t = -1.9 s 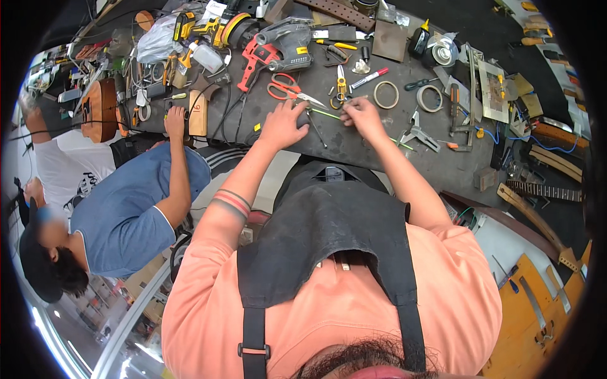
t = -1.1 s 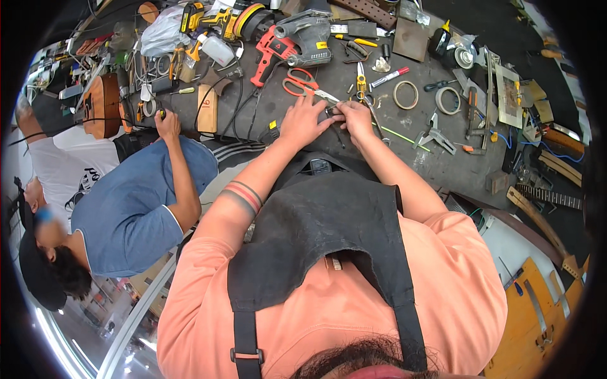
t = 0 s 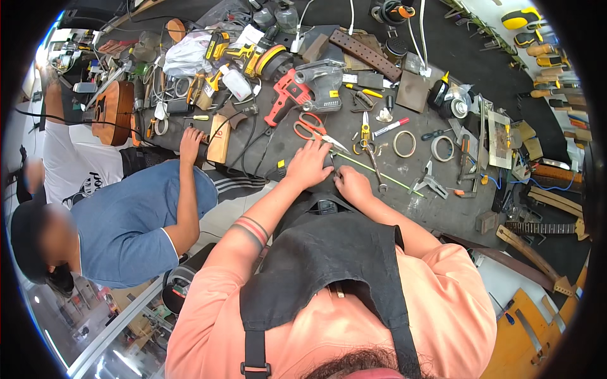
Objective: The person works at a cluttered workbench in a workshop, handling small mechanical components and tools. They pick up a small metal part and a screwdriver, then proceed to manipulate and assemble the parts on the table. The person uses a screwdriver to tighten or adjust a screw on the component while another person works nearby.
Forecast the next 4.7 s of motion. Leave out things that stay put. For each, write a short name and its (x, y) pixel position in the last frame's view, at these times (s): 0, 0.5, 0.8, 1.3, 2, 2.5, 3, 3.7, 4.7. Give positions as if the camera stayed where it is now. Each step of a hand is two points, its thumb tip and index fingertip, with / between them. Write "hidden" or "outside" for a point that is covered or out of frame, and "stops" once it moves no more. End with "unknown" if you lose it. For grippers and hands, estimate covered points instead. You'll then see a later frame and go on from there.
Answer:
red-handled scissors: (318, 132) (318, 132) (316, 128) (314, 130) (329, 120) stops
thin green rod: (379, 173) (379, 173) (379, 173) (368, 171) (386, 153) (379, 147) stops
left hand: (330, 169)/(329, 146) (331, 169)/(325, 146) (329, 181)/(332, 158) (324, 188)/(335, 169) stops
right hand: (336, 179)/(342, 176) (322, 148)/(332, 151) (322, 139)/(330, 151) (332, 148)/(339, 150) (357, 142)/(357, 136) (336, 181)/(340, 173) (336, 174)/(339, 178) stops

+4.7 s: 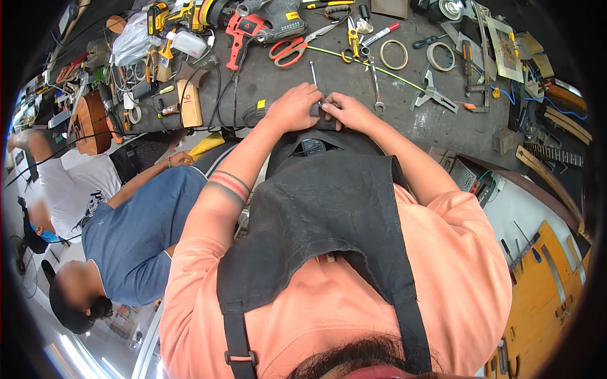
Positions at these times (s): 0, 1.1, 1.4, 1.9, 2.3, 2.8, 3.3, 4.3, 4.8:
dark collet nut: (323, 104) (321, 102) (322, 102) (324, 105) (323, 104) (324, 104) (322, 104) (352, 103) (357, 91)
right hand: (324, 106)/(327, 109) (323, 108)/(329, 109) (325, 102)/(330, 108) (323, 104)/(327, 112) (326, 102)/(326, 107) (323, 105)/(324, 107) (323, 101)/(324, 108) (344, 107)/(345, 100) (333, 107)/(334, 101)

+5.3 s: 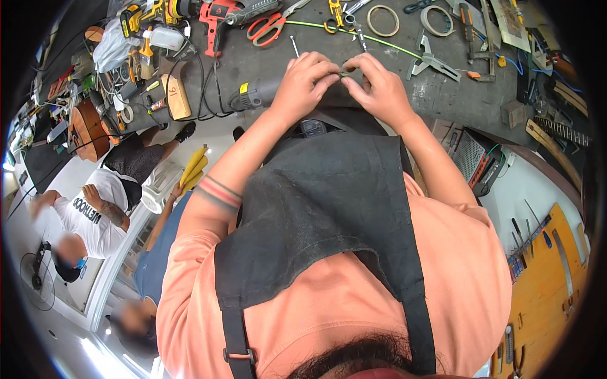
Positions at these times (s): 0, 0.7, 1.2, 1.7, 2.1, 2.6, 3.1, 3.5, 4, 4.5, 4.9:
slim metal router bit: (343, 74) (301, 163) (302, 264) (318, 280) (362, 254) (370, 215) (373, 194) (399, 188) (378, 207) stops
left hand: (335, 79)/(336, 74) (297, 164)/(296, 158) (302, 260)/(295, 261) (321, 279)/(316, 278) (361, 255)/(358, 255) (370, 223)/(364, 223) (367, 208)/(363, 210) (386, 202)/(382, 204) (375, 213)/(370, 217) stops
right hand: (347, 81)/(349, 72) (302, 176)/(296, 167) (304, 269)/(297, 272) (321, 281)/(317, 287) (361, 260)/(360, 262) (375, 233)/(367, 227) (374, 210)/(364, 200) (403, 195)/(391, 185) (385, 207)/(374, 198) stops

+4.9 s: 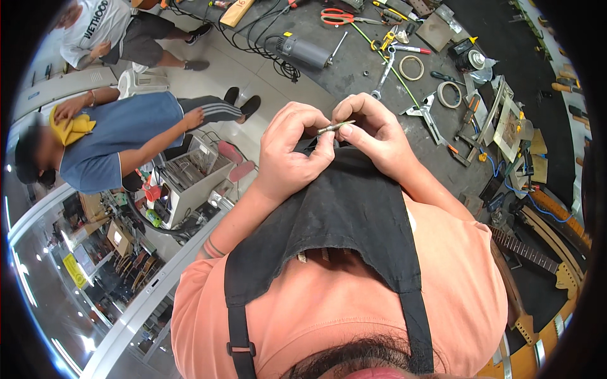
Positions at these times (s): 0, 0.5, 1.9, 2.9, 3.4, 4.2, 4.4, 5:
dark collet nut: (365, 73) (365, 73) (362, 60) (350, 58) (349, 77) (341, 76) (334, 72) (333, 72)
slim metal router bit: (336, 126) (329, 95) (344, 50) (357, 65) (354, 85) (338, 76) (331, 72) (335, 75)
left hand: (327, 132)/(324, 122) (322, 97)/(321, 92) (330, 51)/(329, 47) (344, 62)/(343, 61) (340, 78)/(338, 73) (316, 68)/(325, 52) (312, 74)/(329, 53) (317, 76)/(337, 59)
right hand: (341, 130)/(337, 121) (331, 100)/(330, 94) (370, 62)/(360, 58) (354, 60)/(354, 60) (345, 82)/(347, 80) (340, 80)/(343, 79) (334, 75)/(337, 75) (334, 79)/(334, 74)

